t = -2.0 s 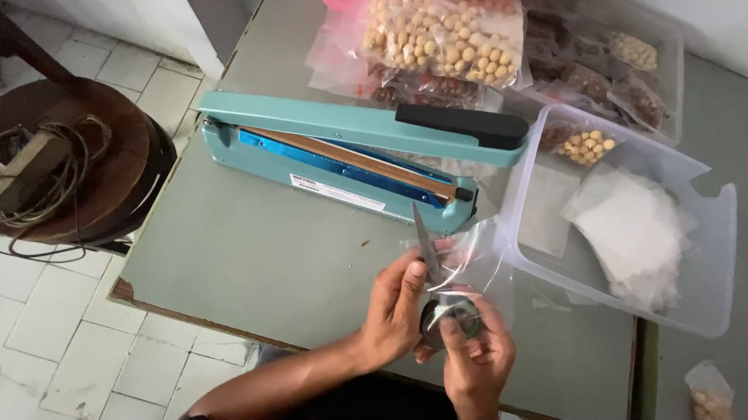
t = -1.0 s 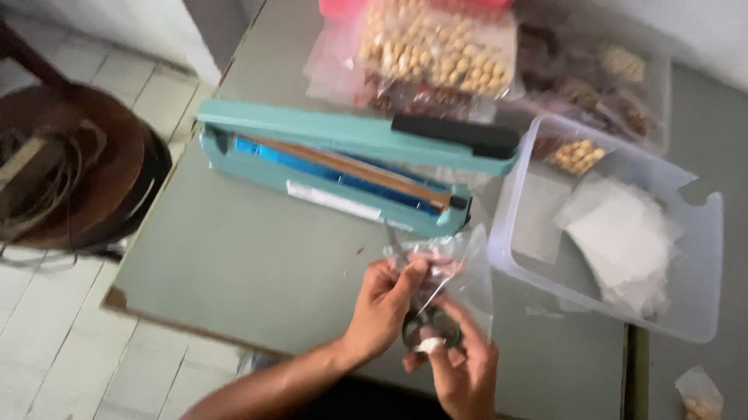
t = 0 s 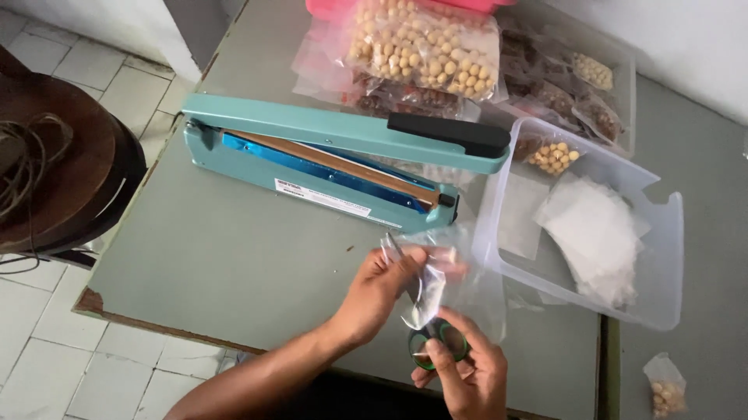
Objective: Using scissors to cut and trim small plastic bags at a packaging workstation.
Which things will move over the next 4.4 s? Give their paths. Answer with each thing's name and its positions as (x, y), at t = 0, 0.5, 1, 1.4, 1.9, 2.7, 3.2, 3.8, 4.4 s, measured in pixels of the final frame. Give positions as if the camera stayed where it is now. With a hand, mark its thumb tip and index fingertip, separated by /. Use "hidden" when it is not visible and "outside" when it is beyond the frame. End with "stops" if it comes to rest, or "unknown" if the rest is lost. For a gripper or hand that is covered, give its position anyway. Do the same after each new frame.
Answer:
green-handled scissors: (423, 306) (427, 293) (417, 314) (398, 356) (400, 368) (427, 299) (441, 292) (424, 294) (431, 289)
small clear plastic bag: (444, 278) (447, 269) (458, 303) (448, 364) (450, 402) (473, 287) (494, 264) (463, 251) (473, 261)
left hand: (423, 250)/(454, 259) (396, 240)/(437, 229) (417, 275)/(451, 270) (406, 345)/(445, 330) (393, 375)/(436, 358) (451, 269)/(480, 285) (474, 246)/(499, 267) (436, 232)/(458, 245) (450, 249)/(469, 247)
right hand: (432, 343)/(433, 311) (436, 331)/(436, 296) (426, 354)/(423, 322) (412, 398)/(408, 351) (411, 415)/(417, 370) (441, 334)/(431, 301) (458, 314)/(441, 293) (442, 324)/(426, 297) (442, 320)/(442, 292)

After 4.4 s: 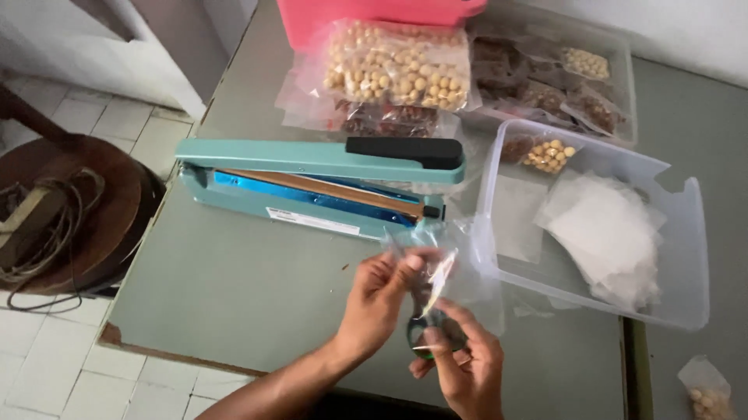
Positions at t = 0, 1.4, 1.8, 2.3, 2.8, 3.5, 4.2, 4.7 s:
green-handled scissors: (418, 301) (481, 337) (464, 323) (470, 335) (427, 302) stops
small clear plastic bag: (444, 271) (407, 242) (404, 238) (395, 244) (420, 262) (418, 261) (416, 256) (422, 264)
left hand: (418, 261)/(442, 257) (383, 235)/(389, 237) (374, 231)/(396, 226) (358, 230)/(380, 229) (396, 263)/(414, 249) (390, 255)/(412, 243) (398, 263)/(417, 247) (407, 273)/(423, 250)
right hand: (430, 332)/(431, 303) (504, 352)/(490, 343) (485, 344)/(477, 326) (494, 350)/(482, 338) (443, 325)/(440, 300) (431, 328)/(429, 305) (435, 327)/(432, 307) (435, 326)/(435, 305)

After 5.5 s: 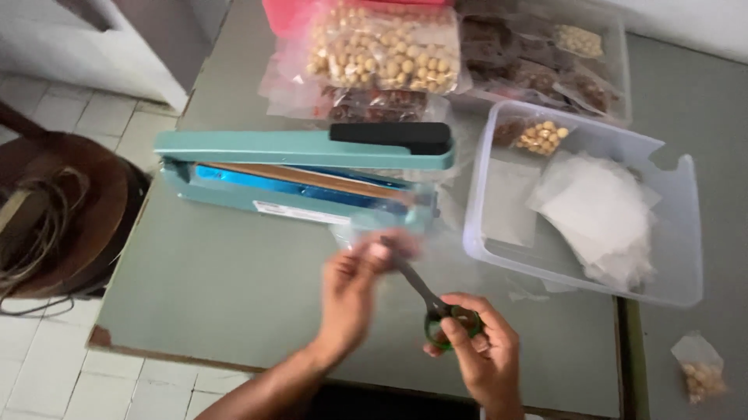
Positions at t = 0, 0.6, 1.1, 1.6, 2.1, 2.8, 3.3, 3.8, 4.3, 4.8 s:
green-handled scissors: (427, 296) (443, 304) (449, 307) stops
small clear plastic bag: (392, 247) (395, 259) (517, 283) (515, 200) (510, 204) stops
clear plastic bag piece: hidden (458, 149) (458, 149) (458, 149) (458, 149) (499, 155) (463, 253) (446, 301) (435, 265) (455, 268)
left hand: (385, 248)/(406, 238) (385, 268)/(388, 272) (410, 318)/(407, 301) (306, 282)/(311, 279) (309, 281)/(311, 278) (322, 282)/(326, 281) (440, 273)/(433, 264) (404, 286)/(417, 258) (421, 290)/(411, 267) (435, 290)/(425, 292)
right hand: (447, 321)/(441, 303) (464, 320)/(465, 294) (548, 272)/(543, 264) (522, 181)/(520, 163) (484, 144)/(473, 125) (554, 171)/(525, 175) (484, 276)/(504, 282) (463, 293)/(478, 247) (454, 285)/(457, 261) (487, 283)/(485, 271)

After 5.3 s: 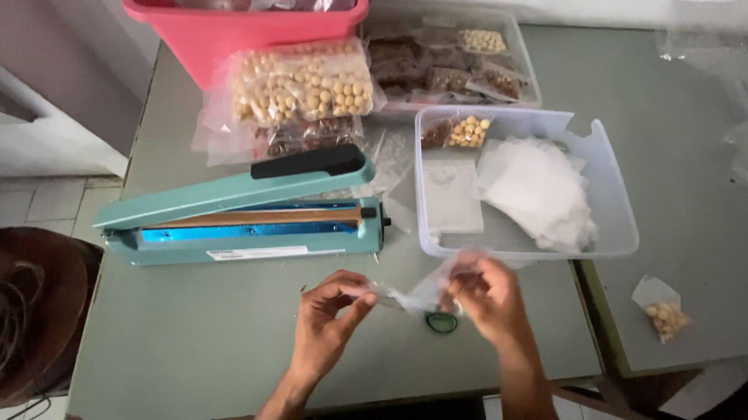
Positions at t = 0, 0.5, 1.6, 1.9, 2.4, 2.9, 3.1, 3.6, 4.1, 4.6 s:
green-handled scissors: (421, 307) (421, 307) (421, 307) (421, 307) (421, 311) (421, 316) (436, 326) (432, 370) (415, 388) (399, 373)
clear plastic bag piece: (421, 292) (414, 147) (382, 166) stops
small clear plastic bag: hidden hidden (521, 190) (528, 177) (377, 309) (304, 373) (294, 383) (283, 368) (279, 362) (345, 376)
left hand: (375, 297)/(372, 302) (346, 317)/(350, 308) (357, 318)/(358, 314) (358, 314)/(358, 313) (381, 329)/(397, 303) (302, 376)/(313, 373) (273, 387)/(299, 378) (252, 369)/(269, 360) (262, 369)/(274, 344) (310, 391)/(312, 358)
right hand: (447, 287)/(446, 278) (430, 138)/(419, 139) (519, 190)/(523, 182) (544, 177)/(543, 166) (417, 328)/(402, 323) (415, 351)/(423, 318) (437, 349)/(437, 331) (428, 398)/(423, 376) outside/(406, 399) (405, 417)/(421, 384)

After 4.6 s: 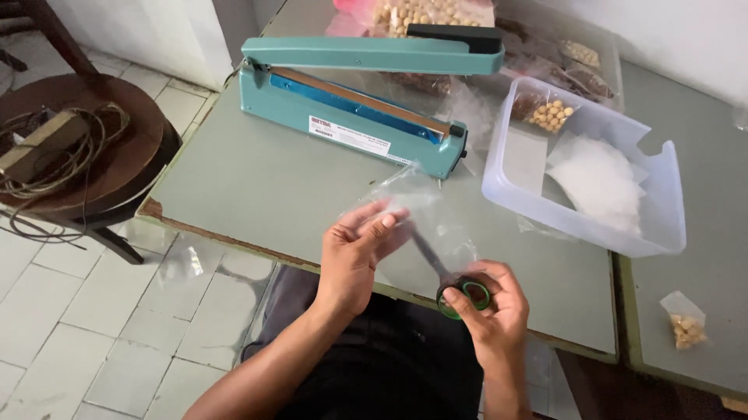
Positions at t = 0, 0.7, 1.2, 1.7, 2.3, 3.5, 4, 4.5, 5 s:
green-handled scissors: (442, 271) (444, 260) (439, 267) (421, 277) (415, 279) (412, 279) (418, 283) (434, 271) (432, 276)
small clear plastic bag: (418, 224) (425, 219) (427, 238) (426, 243) (427, 242) (435, 248) (426, 239) (452, 270) (446, 259)
left hand: (390, 220)/(391, 206) (398, 226)/(397, 203) (417, 249)/(417, 247) (405, 242)/(415, 237) (378, 235)/(414, 218) (385, 230)/(427, 222) (374, 234)/(412, 222) (423, 262)/(449, 249) (412, 253)/(439, 229)
right hand: (447, 292)/(468, 273) (463, 289)/(483, 273) (464, 295)/(486, 276) (460, 323)/(475, 282) (448, 318)/(468, 280) (432, 326)/(461, 283) (437, 324)/(476, 268) (448, 318)/(483, 264) (445, 319)/(478, 276)

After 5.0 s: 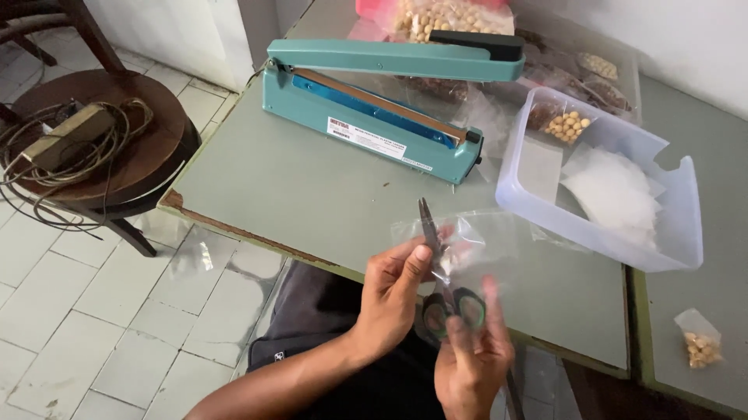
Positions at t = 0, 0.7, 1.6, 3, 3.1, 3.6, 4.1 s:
small clear plastic bag: (458, 257) (448, 247) (438, 253) (444, 256) (446, 260) stops
left hand: (425, 249)/(452, 228) (413, 237)/(434, 213) (399, 228)/(426, 206) (446, 238)/(429, 211) (440, 231)/(432, 208) (430, 227)/(433, 217) (438, 234)/(437, 225)
right hand: (454, 319)/(488, 279) (450, 315)/(501, 269) (445, 318)/(471, 278) (461, 310)/(480, 274) stops

